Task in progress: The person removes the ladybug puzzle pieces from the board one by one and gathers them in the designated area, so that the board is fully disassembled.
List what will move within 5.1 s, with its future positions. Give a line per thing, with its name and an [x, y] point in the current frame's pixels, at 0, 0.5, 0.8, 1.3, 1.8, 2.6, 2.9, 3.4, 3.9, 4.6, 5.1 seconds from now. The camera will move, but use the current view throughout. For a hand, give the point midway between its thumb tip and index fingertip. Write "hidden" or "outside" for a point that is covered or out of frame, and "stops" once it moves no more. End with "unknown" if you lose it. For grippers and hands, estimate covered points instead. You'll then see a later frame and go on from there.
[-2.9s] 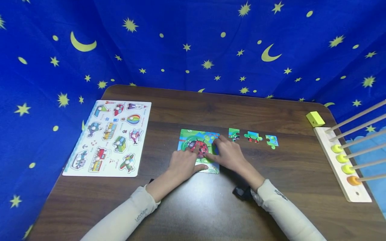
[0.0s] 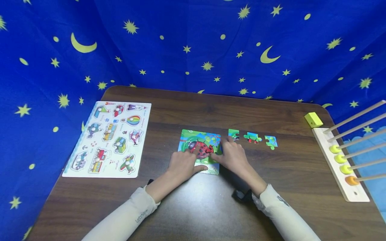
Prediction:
green and red jigsaw piece with ladybug rear: [213, 149] [228, 153] [241, 156] [259, 158] [275, 156] stops
left hand: [203, 157] [203, 157] [203, 157] [203, 157] [203, 157] [203, 157] [203, 157] [189, 153] stops
right hand: [215, 154] [228, 154] [240, 157] [259, 158] [274, 158] [274, 157] [272, 155] [247, 152] [209, 152] [197, 151] [197, 151]

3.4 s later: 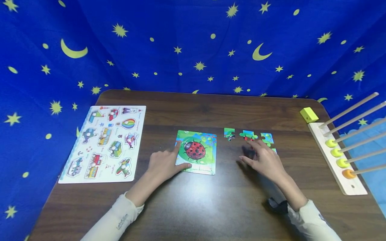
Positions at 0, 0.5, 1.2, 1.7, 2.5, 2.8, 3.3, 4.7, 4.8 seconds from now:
red jigsaw piece with black spots: [195, 151] [195, 151] [195, 151] [195, 150] [196, 151] [198, 153] [224, 154] [251, 152] [251, 152]
right hand: [243, 150] [205, 152] [193, 151] [192, 151] [194, 153] [196, 153] [221, 153] [248, 152] [246, 152]

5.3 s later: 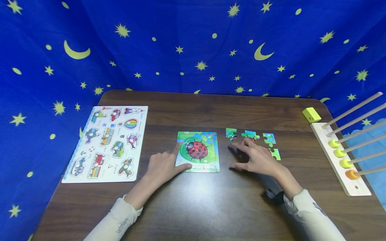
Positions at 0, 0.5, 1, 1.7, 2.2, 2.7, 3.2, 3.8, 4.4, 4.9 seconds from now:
right hand: [230, 156] [201, 156] [187, 154] stops

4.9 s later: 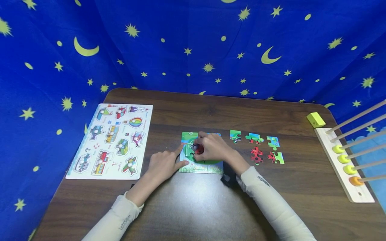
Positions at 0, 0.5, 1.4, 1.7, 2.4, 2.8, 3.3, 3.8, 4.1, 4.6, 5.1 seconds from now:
green jigsaw piece with ladybug face: [192, 150] [213, 150] [236, 152] stops
light green corner jigsaw piece: [214, 165] [214, 165] [214, 165] [214, 165] [214, 165] [215, 164] [214, 163] [214, 163] [216, 163] [226, 165] [265, 172]
left hand: [185, 152] [184, 153] [185, 153] [185, 153] [197, 165] stops
right hand: [193, 152] [213, 152] [234, 153] [229, 155] [212, 163] [211, 164] [211, 164] [213, 163] [213, 164] [225, 166] [263, 172]

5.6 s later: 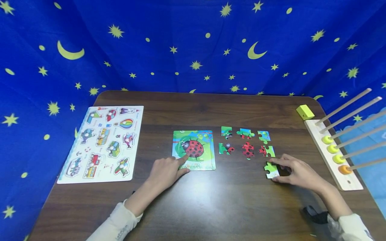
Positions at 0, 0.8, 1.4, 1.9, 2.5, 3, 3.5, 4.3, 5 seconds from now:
green grass edge jigsaw piece: [194, 163] [194, 163] [194, 163] [193, 162] [193, 161] [192, 160] [193, 160] [222, 163] [248, 169]
left hand: [189, 163] [178, 160] stops
right hand: [269, 170] [242, 167] [196, 163] [194, 163] [194, 163] [195, 161] [195, 160] [224, 164] [249, 170]

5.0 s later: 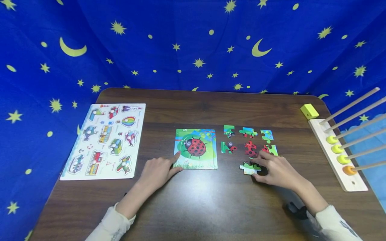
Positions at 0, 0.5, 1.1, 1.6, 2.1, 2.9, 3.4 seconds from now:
green grass corner jigsaw piece: [183, 161] [183, 161] [183, 161] [183, 161] [182, 160] [181, 160] [191, 157]
right hand: [251, 169] [246, 169] [210, 162] [184, 160] [182, 157] [181, 158] [189, 157]

